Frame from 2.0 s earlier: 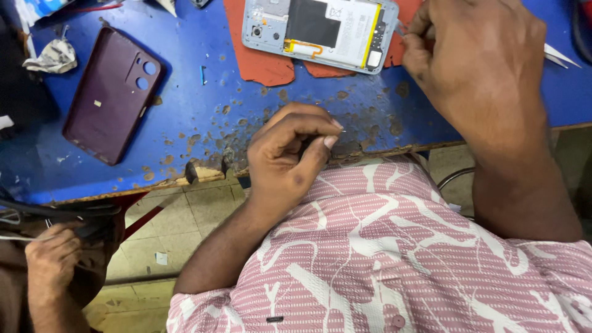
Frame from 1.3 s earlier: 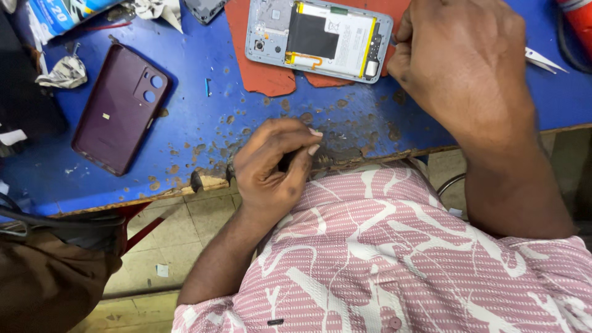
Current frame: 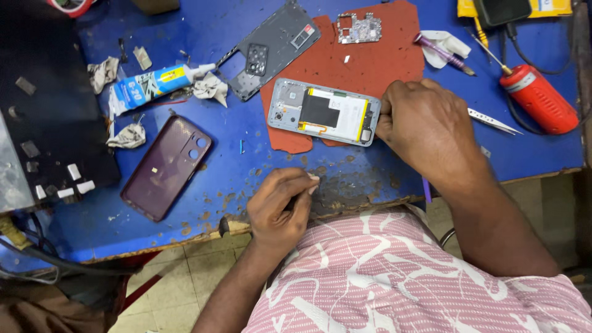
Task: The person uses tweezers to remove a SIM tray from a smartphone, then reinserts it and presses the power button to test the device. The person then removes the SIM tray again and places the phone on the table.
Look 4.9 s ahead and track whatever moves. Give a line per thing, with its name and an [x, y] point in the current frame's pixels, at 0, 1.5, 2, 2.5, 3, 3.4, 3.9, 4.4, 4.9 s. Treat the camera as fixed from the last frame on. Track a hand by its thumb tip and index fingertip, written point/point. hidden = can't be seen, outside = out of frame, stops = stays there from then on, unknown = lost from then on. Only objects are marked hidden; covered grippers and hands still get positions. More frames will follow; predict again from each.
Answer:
small craft knife with a dark handle: hidden [403, 146] [390, 147] [386, 149] [386, 148] [380, 153] [377, 154] stops
purple cleaning brush: [425, 171] [423, 109] stops
left hand: [308, 185]/[311, 179] [362, 163]/[368, 142] [361, 179]/[373, 152] [368, 178]/[378, 151] [366, 182]/[376, 163] stops
right hand: [382, 121]/[394, 110] [413, 150]/[411, 144] [399, 155]/[402, 148] [391, 156]/[394, 146] [391, 156]/[394, 147] [388, 159]/[389, 151] [385, 159]/[386, 152] [384, 161]/[383, 153] [390, 164]/[384, 153]

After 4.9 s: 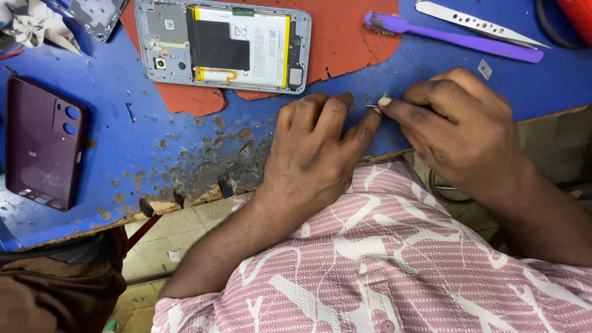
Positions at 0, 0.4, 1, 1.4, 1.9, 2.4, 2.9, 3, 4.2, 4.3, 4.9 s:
small craft knife with a dark handle: [376, 106] [393, 96] [383, 103] [378, 105] [370, 107] [380, 107] [409, 96] [409, 96] [382, 94] [383, 94] [372, 97]
right hand: [396, 112]/[387, 99] [415, 104]/[410, 95] [400, 109]/[403, 102] [400, 109]/[396, 101] [389, 114]/[383, 102] [403, 118]/[395, 104] [422, 101]/[426, 94] [420, 99]/[427, 95] [393, 102]/[398, 92] [393, 102]/[397, 91] [388, 109]/[381, 94]

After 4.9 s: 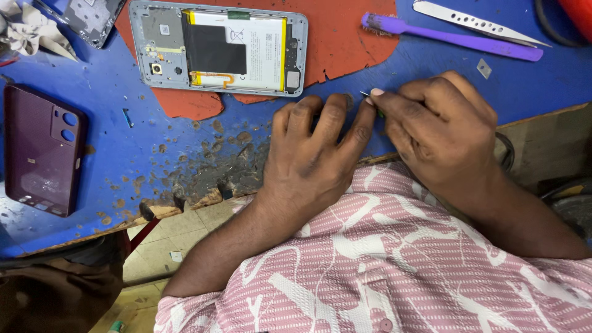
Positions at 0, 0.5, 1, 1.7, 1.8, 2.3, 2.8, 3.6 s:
small craft knife with a dark handle: [368, 95] [379, 99] [400, 89] [390, 86] [389, 84] [385, 83] [387, 90] [360, 88]
small green plastic strip: [375, 95] [377, 96] [368, 99] [365, 101] [362, 99] stops
left hand: [348, 137]/[365, 105] [348, 138]/[366, 103] [348, 135]/[364, 106] [350, 139]/[360, 109] [350, 135]/[357, 108] [344, 139]/[353, 105] stops
right hand: [384, 108]/[377, 92] [395, 116]/[391, 98] [411, 97]/[414, 89] [398, 92]/[403, 81] [397, 91]/[404, 82] [394, 93]/[402, 81] [401, 93]/[400, 89] [391, 84]/[369, 68]

